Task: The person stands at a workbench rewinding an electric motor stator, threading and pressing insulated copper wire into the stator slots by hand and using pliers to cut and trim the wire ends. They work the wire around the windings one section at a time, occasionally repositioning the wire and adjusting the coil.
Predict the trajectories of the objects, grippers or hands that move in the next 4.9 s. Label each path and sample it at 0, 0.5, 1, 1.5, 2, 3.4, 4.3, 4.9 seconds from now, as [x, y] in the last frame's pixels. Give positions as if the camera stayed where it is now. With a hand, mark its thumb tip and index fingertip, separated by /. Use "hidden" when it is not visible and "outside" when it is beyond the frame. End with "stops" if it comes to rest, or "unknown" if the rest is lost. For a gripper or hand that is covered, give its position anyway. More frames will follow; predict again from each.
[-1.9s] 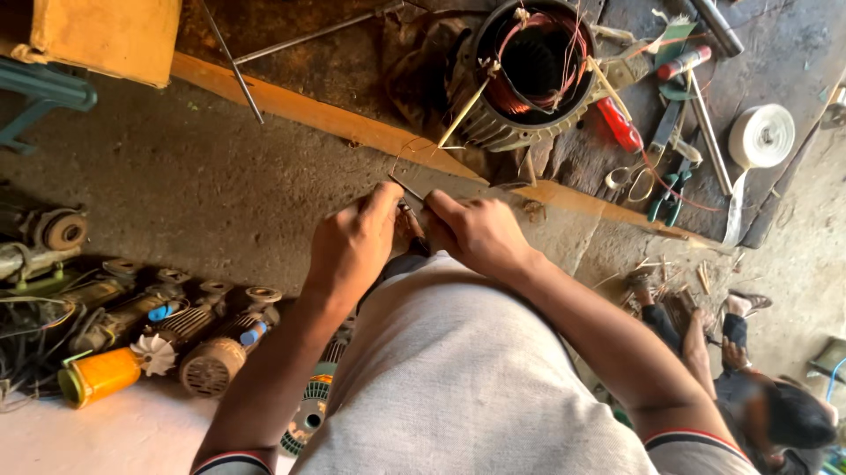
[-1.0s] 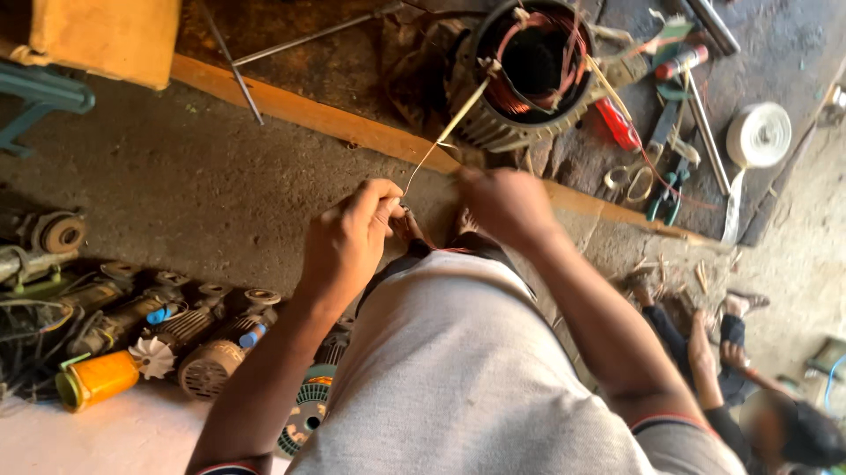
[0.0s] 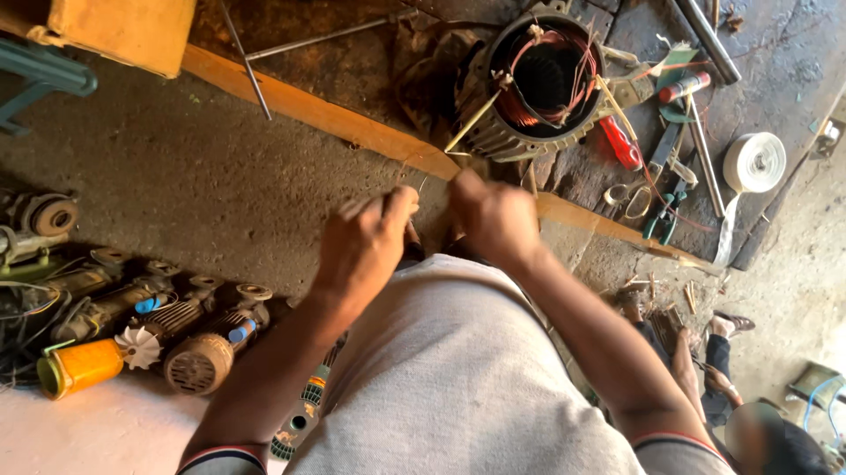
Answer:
flat metal scraping blade: [461, 158] [433, 172] [414, 206] [439, 271] [369, 311] [380, 292] [344, 257] [389, 258]
left hand: [402, 209]/[404, 204] [359, 222]/[367, 211] [334, 271]/[338, 263] [401, 285]/[396, 283] [326, 323]/[334, 309] [329, 323]/[335, 313] [257, 326]/[261, 316] [328, 325]/[325, 322]
right hand: [448, 196]/[463, 199] [433, 210]/[438, 205] [396, 252]/[410, 246] [435, 297]/[448, 291] [393, 326]/[402, 314] [381, 312]/[392, 303] [338, 298]/[348, 297] [375, 294]/[394, 295]

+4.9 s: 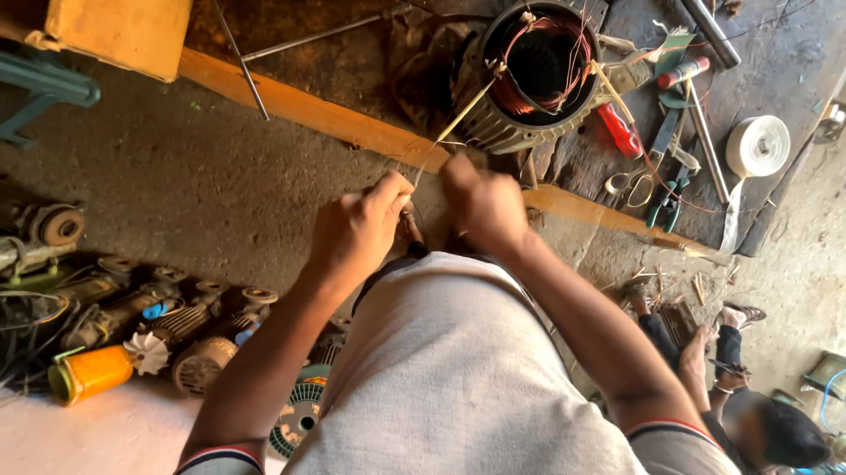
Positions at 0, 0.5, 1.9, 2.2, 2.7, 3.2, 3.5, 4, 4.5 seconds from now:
motor stator with copper windings: [533, 74] [533, 74] [533, 74] [533, 74] [533, 74] [533, 74] [533, 74] [512, 77] [512, 62]
flat metal scraping blade: [449, 149] [428, 174] [552, 154] [508, 147] [414, 161] [391, 212] [627, 144] [667, 71] [599, 155]
left hand: [404, 194]/[401, 192] [386, 199]/[387, 192] [495, 133]/[470, 134] [455, 169]/[456, 176] [356, 217]/[355, 214] [322, 213]/[321, 204] [361, 194]/[356, 191] [550, 152]/[490, 102] [496, 59]/[492, 8]
right hand: [437, 184]/[453, 186] [441, 182]/[451, 183] [544, 174]/[549, 180] [511, 175]/[520, 167] [400, 200]/[412, 192] [416, 241]/[418, 228] [624, 142]/[624, 141] [643, 83]/[630, 66] [591, 178]/[594, 139]

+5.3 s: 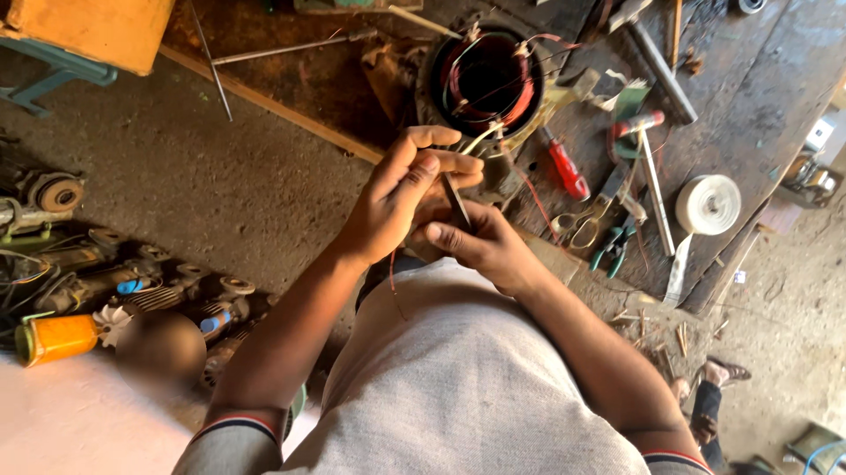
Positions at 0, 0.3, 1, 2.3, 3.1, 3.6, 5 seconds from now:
flat metal scraping blade: [456, 202] [406, 176] [415, 159] [420, 165] [420, 171] [417, 208] [422, 202]
left hand: [429, 156]/[452, 135] [347, 157]/[383, 119] [343, 248]/[344, 223] [361, 218]/[355, 201] [348, 208]/[360, 193] [349, 23]/[323, 17] [441, 148]/[439, 162]
right hand: [433, 231]/[419, 224] [379, 207]/[373, 205] [381, 178]/[384, 178] [382, 176]/[383, 170] [383, 184]/[384, 179] [397, 219]/[400, 209] [404, 213]/[408, 199]

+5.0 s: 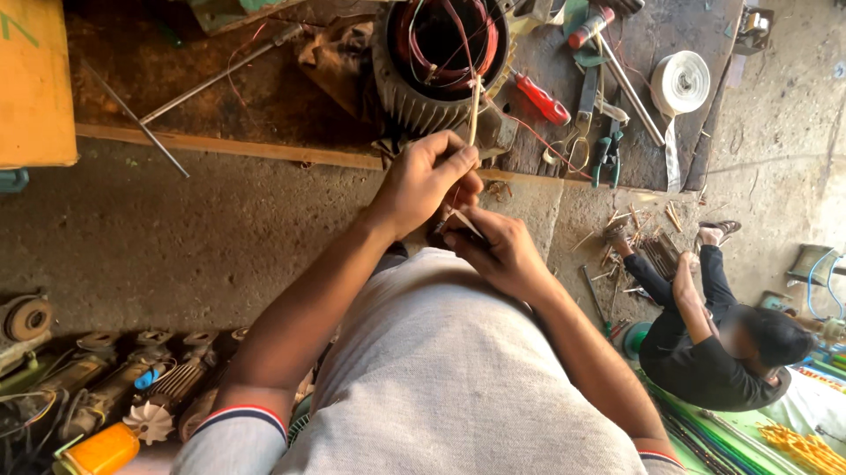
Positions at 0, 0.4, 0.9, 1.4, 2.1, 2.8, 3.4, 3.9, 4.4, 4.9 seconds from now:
flat metal scraping blade: [465, 222] [460, 189] [435, 175] [456, 177] [514, 146] [503, 196] [508, 154] [509, 195] [493, 188] [500, 195]
left hand: [469, 150]/[469, 167] [408, 217]/[408, 214] [385, 232]/[388, 231] [432, 231]/[427, 238] [488, 206]/[490, 202] [481, 206]/[484, 207] [495, 209]/[493, 206] [492, 211]/[488, 210] [474, 211]/[479, 189] [483, 214]/[490, 196]
right hand: [450, 243]/[447, 223] [457, 210]/[463, 200] [428, 204]/[444, 205] [457, 199]/[469, 197] [523, 176]/[525, 167] [522, 203]/[519, 196] [515, 180]/[524, 176] [521, 199]/[520, 193] [514, 189]/[513, 182] [513, 192]/[517, 182]

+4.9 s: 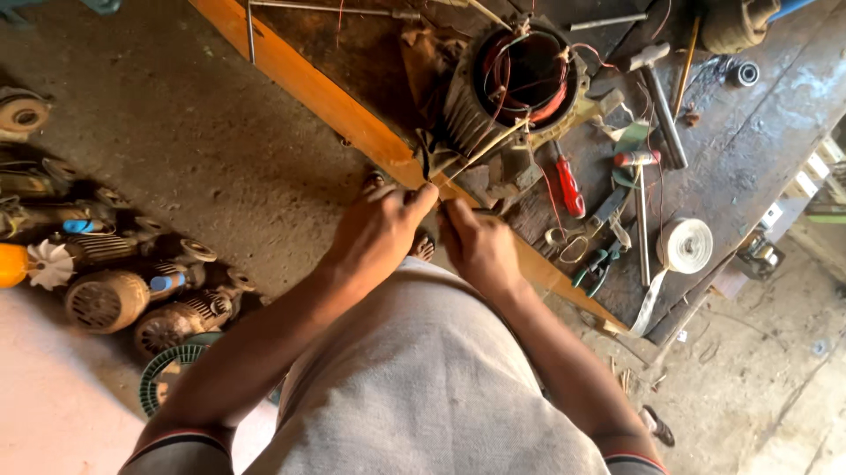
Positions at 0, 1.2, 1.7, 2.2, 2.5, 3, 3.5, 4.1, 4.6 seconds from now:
flat metal scraping blade: [440, 202] [458, 181] [477, 173] [450, 179] [439, 201] [467, 155] stops
left hand: [409, 201]/[425, 186] [405, 199]/[421, 182] [417, 185]/[421, 178] [404, 187]/[426, 175] [416, 192]/[421, 182] [402, 176]/[419, 173] [408, 183]/[412, 177] [399, 178]/[413, 167] [408, 183]/[415, 173]
right hand: [453, 206]/[462, 200] [454, 195]/[462, 190] [468, 194]/[475, 181] [455, 198]/[463, 190] [448, 206]/[458, 204] [465, 193]/[473, 189] [452, 187]/[459, 188] [455, 186]/[464, 181] [451, 194]/[460, 192]

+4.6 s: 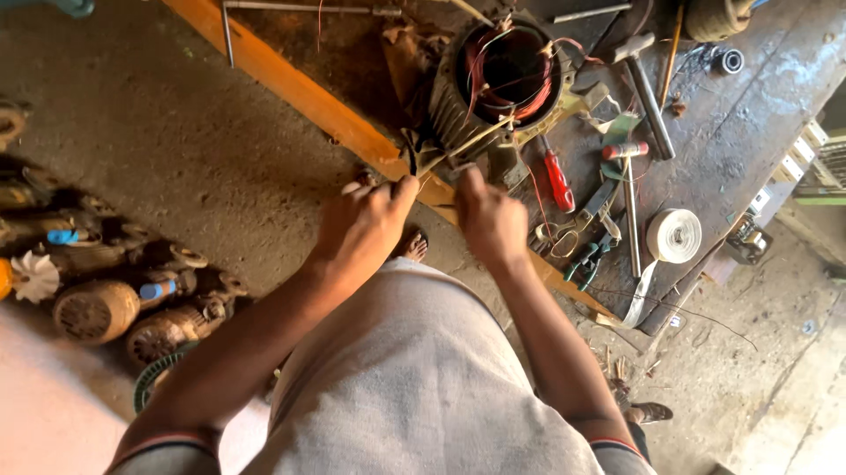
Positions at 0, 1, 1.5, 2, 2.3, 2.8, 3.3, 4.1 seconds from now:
flat metal scraping blade: [459, 165] [440, 182] [460, 176] [429, 186] [424, 204] [455, 163] [441, 185] [429, 203]
left hand: [395, 193]/[403, 182] [389, 198]/[400, 184] [405, 193]/[410, 184] [397, 193]/[408, 178] [404, 200]/[408, 188] [395, 190]/[408, 186] [426, 211]/[427, 197] [406, 203]/[407, 191]
right hand: [443, 202]/[453, 199] [439, 194]/[445, 194] [453, 194]/[461, 190] [432, 199]/[444, 197] [433, 212]/[444, 209] [449, 200]/[463, 199] [443, 198]/[450, 199] [426, 211]/[443, 217]

